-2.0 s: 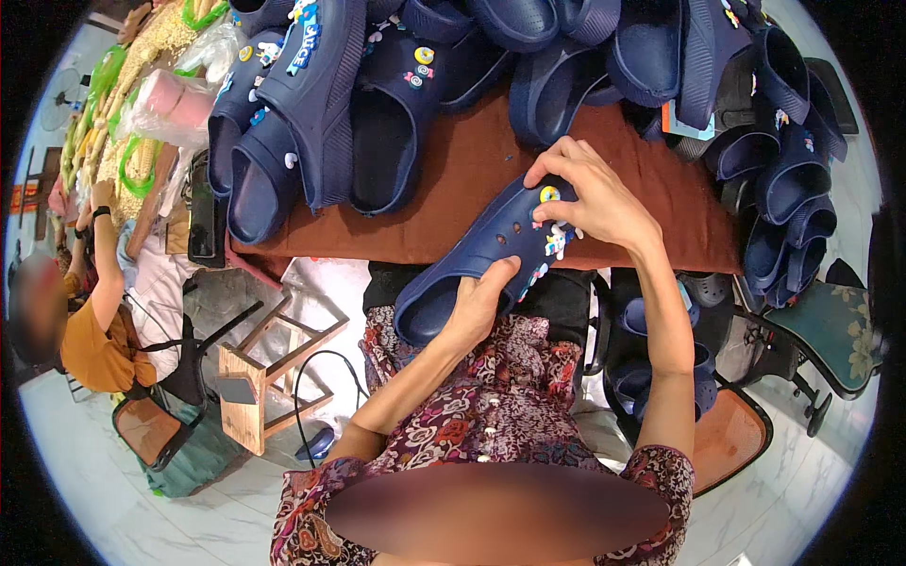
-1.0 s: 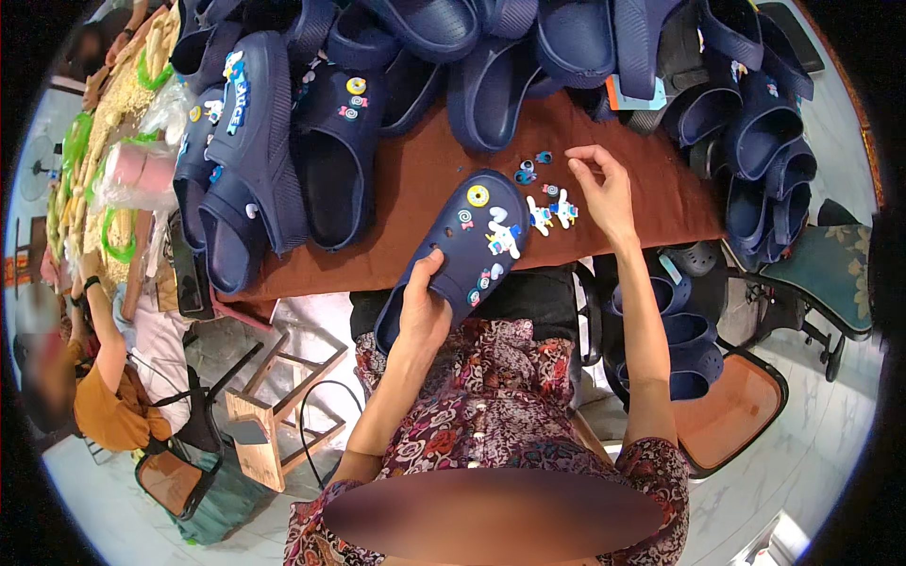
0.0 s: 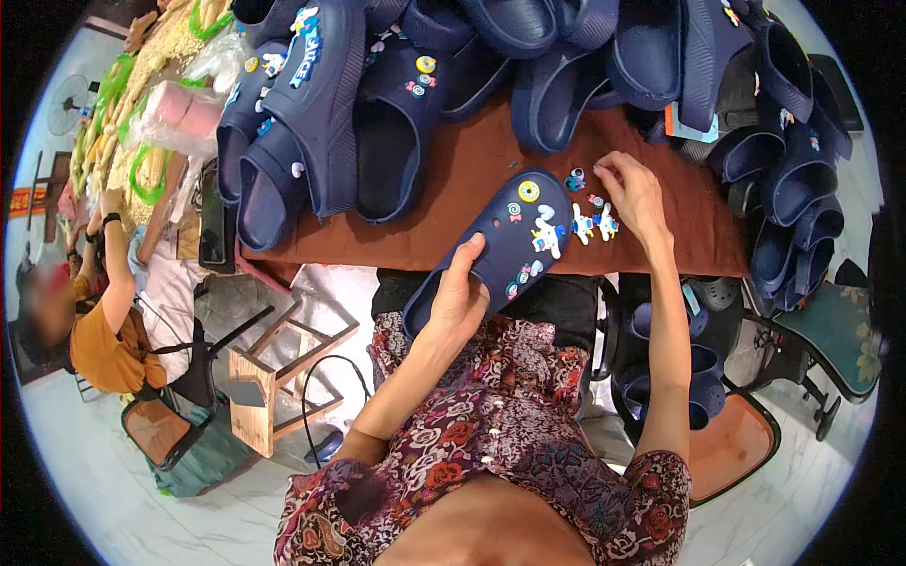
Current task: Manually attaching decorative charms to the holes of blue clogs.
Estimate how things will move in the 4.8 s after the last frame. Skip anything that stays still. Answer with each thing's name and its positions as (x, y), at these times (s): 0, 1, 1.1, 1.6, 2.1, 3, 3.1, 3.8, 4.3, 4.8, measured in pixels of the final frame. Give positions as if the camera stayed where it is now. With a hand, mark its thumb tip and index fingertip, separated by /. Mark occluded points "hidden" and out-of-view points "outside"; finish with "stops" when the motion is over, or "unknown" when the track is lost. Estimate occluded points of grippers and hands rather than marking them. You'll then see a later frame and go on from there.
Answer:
navy clog with yellow ring charm: (491, 252) (481, 266) (481, 267) (483, 270) (485, 271) (482, 268) (480, 267) (486, 251) stops
small candy charm: (597, 170) (503, 221) (503, 222) (506, 224) (510, 225) (512, 223) (510, 222) (477, 221) stops
left hand: (474, 233)/(494, 228) (493, 245)/(501, 230) (493, 243)/(501, 230) (503, 253)/(510, 238) (507, 255)/(513, 238) (502, 251)/(511, 240) (500, 249)/(510, 240) (465, 249)/(476, 236) (452, 249)/(475, 236) (462, 257)/(482, 241)
right hand: (601, 174)/(605, 168) (512, 225)/(514, 211) (511, 226)/(514, 210) (513, 230)/(516, 212) (514, 231)/(517, 216) (515, 230)/(514, 213) (515, 229)/(514, 211) (608, 175)/(604, 168) (578, 184)/(578, 172) (585, 190)/(586, 179)

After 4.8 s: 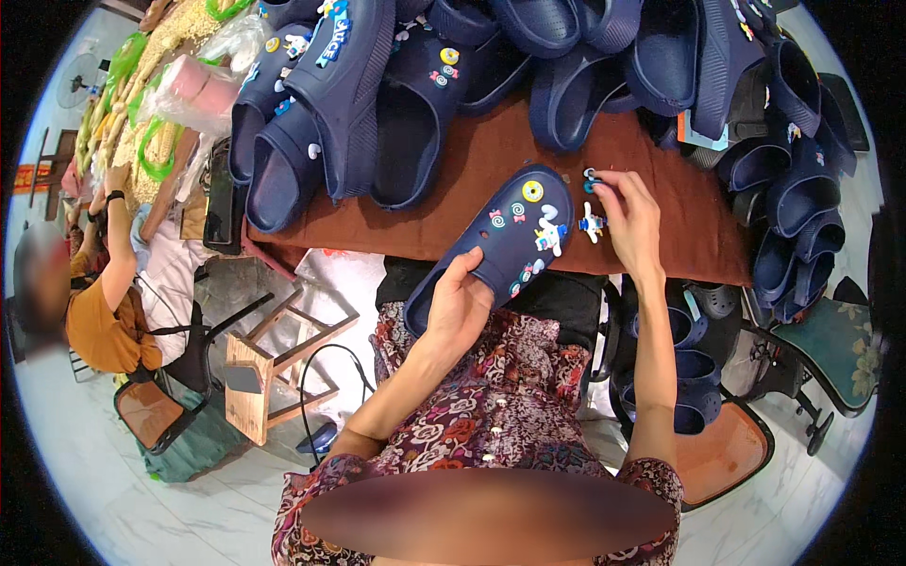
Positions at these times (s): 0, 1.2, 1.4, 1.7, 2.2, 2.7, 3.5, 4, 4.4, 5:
navy clog with yellow ring charm: (494, 245) (498, 245) (498, 243) (499, 244) (499, 241) (501, 239) (509, 228) stops
small candy charm: (497, 218) (502, 235) (499, 233) (495, 233) (500, 223) (495, 212) (484, 203) (503, 207) (508, 205) (510, 205)
small candy charm: (589, 187) (492, 253) (490, 252) (484, 253) (492, 243) (490, 232) (479, 222) (495, 226) stops
left hand: (475, 248)/(495, 234) (485, 251)/(496, 246) (480, 245)/(486, 244) (477, 242)/(484, 244) (480, 233)/(490, 235) (480, 220)/(497, 218) (474, 211)/(493, 210) (485, 217)/(507, 215) stops
right hand: (599, 189)/(601, 179) (507, 265)/(504, 252) (516, 273)/(510, 259) (532, 277)/(527, 267) (552, 260)/(547, 248) (532, 231)/(506, 208) (553, 205)/(567, 172) (562, 191)/(573, 162) (550, 193)/(550, 171) (549, 190)/(550, 165)

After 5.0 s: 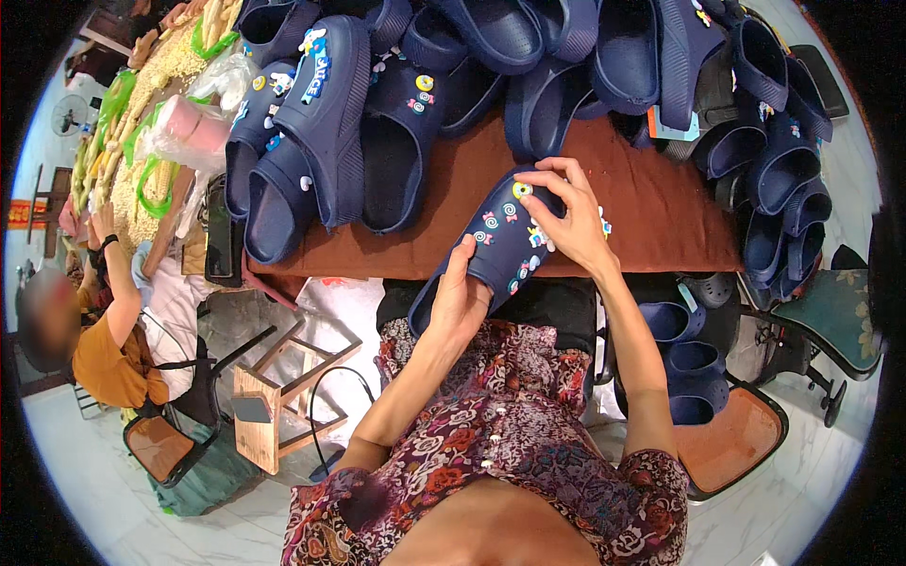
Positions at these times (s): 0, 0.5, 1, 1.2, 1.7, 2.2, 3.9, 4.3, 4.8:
navy clog with yellow ring charm: (493, 246) (495, 241) (511, 219) (534, 200) (723, 96) (730, 11) hidden hidden hidden
navy clog with open holes: hidden hidden hidden hidden hidden hidden (672, 401) (677, 397) (621, 305)
small candy charm: (491, 221) (484, 213) (479, 198) (500, 179) (729, 10) hidden hidden hidden hidden
small candy charm: (483, 238) (476, 229) (474, 220) (493, 206) (727, 22) hidden hidden hidden hidden
left hand: (467, 234)/(487, 230) (464, 239)/(488, 226) (462, 243)/(492, 218) (470, 238)/(502, 215) (507, 262)/(519, 243) (490, 252)/(500, 239) (478, 248)/(493, 237) (487, 253)/(498, 242) (459, 255)/(472, 244)
right hand: (526, 202)/(524, 178) (583, 223)/(580, 213) (480, 332)/(501, 294) (499, 317)/(519, 286) (700, 204)/(698, 174) (755, 45)/(730, 55) (686, 393)/(713, 368) (712, 389)/(716, 381) (668, 293)/(659, 255)

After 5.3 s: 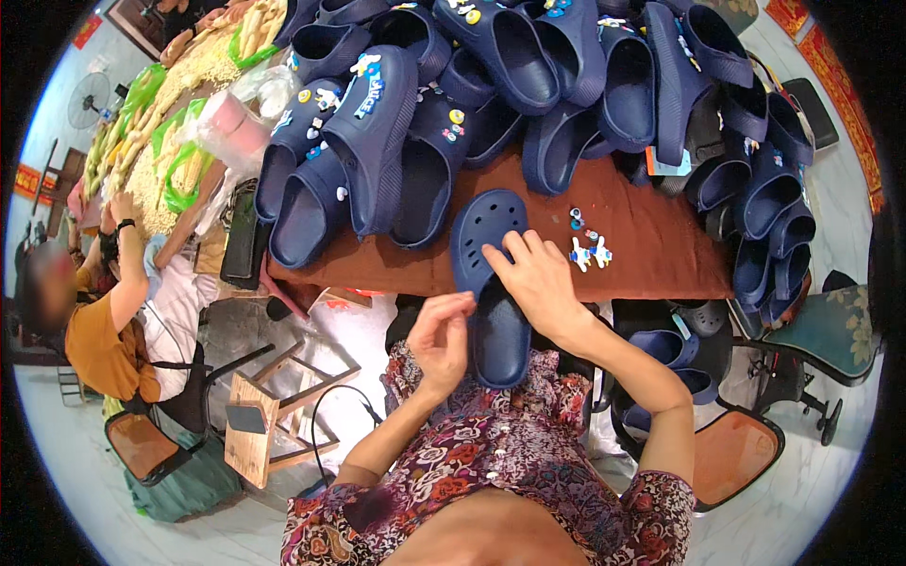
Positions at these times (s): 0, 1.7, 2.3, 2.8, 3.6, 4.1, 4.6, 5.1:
navy clog with open holes: (493, 283) (485, 263) stops
white and blue cartoon dog charm: (600, 253) (597, 259) (606, 257) (526, 250) (518, 253) (516, 253) (513, 251) (512, 244)
left hand: (458, 309)/(468, 301) (478, 243)/(490, 225) (477, 257)/(486, 239) (492, 267)/(498, 251) (498, 277)/(494, 258) (496, 283)/(495, 264) (497, 278)/(497, 266) (488, 259)/(498, 247)
right hand: (508, 273)/(494, 248) (604, 265)/(600, 252) (601, 260)/(604, 248) (536, 247)/(537, 242) (525, 250)/(527, 253) (524, 251)/(527, 254) (518, 248)/(523, 247) (518, 248)/(521, 245)

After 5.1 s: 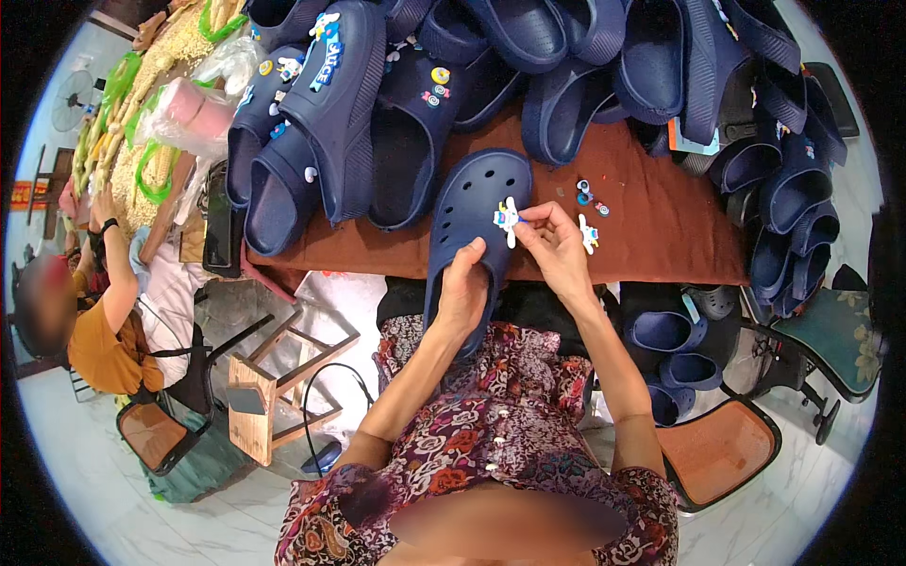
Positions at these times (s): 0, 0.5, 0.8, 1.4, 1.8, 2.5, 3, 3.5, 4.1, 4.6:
navy clog with open holes: (473, 245) (468, 247) (467, 247) (473, 248) (476, 250) (475, 250) (478, 251) (481, 251) (472, 265) (474, 265)
white and blue cartoon dog charm: (507, 221) (499, 222) (499, 226) (506, 236) (513, 246) (519, 250) (524, 253) (526, 252) (511, 262) (510, 260)
small candy charm: (602, 208) (602, 208) (602, 208) (598, 207) (587, 209) (531, 208) (532, 212) (533, 211) (517, 221) (518, 219)
left hand: (479, 240)/(492, 224) (471, 243)/(484, 219) (469, 249)/(479, 221) (475, 264)/(484, 225) (480, 273)/(486, 234) (485, 279)/(501, 230) (493, 288)/(511, 239) (494, 288)/(512, 242) (478, 291)/(492, 239) (472, 273)/(484, 244)
right hand: (514, 225)/(518, 220) (513, 242)/(515, 220) (587, 226)/(582, 216) (601, 212)/(606, 205) (590, 215)/(589, 207) (538, 208)/(539, 200) (537, 212)/(555, 178) (535, 213)/(545, 173) (523, 222)/(533, 188) (613, 199)/(607, 187)

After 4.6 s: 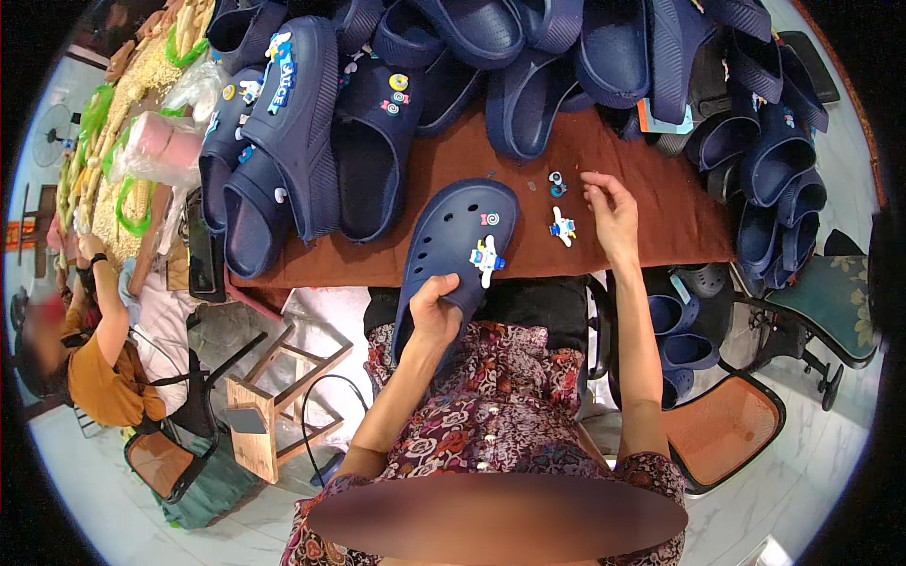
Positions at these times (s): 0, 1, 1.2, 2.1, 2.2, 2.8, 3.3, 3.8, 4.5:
white and blue cartoon dog charm: (487, 260) (488, 264) (489, 263) (515, 281) (514, 281) (517, 281) (518, 282) (495, 270) (499, 262)
small candy charm: (490, 219) (491, 222) (493, 223) (529, 245) (528, 244) (534, 246) (534, 247) (506, 230) (506, 223)
small candy charm: (556, 190) (555, 195) (555, 198) (515, 233) (517, 232) (524, 233) (524, 232) (493, 214) (492, 208)
left hand: (450, 278)/(461, 246) (448, 280)/(457, 244) (449, 280)/(458, 248) (488, 303)/(494, 269) (489, 302)/(495, 271) (493, 306)/(499, 276) (494, 306)/(499, 281) (460, 278)/(466, 251) (460, 267)/(463, 243)
right hand: (589, 188)/(582, 177) (562, 201)/(564, 189) (560, 202)/(563, 193) (525, 232)/(524, 222) (527, 229)/(528, 219) (525, 233)/(525, 190) (525, 230)/(524, 189) (543, 194)/(538, 176) (559, 177)/(563, 168)

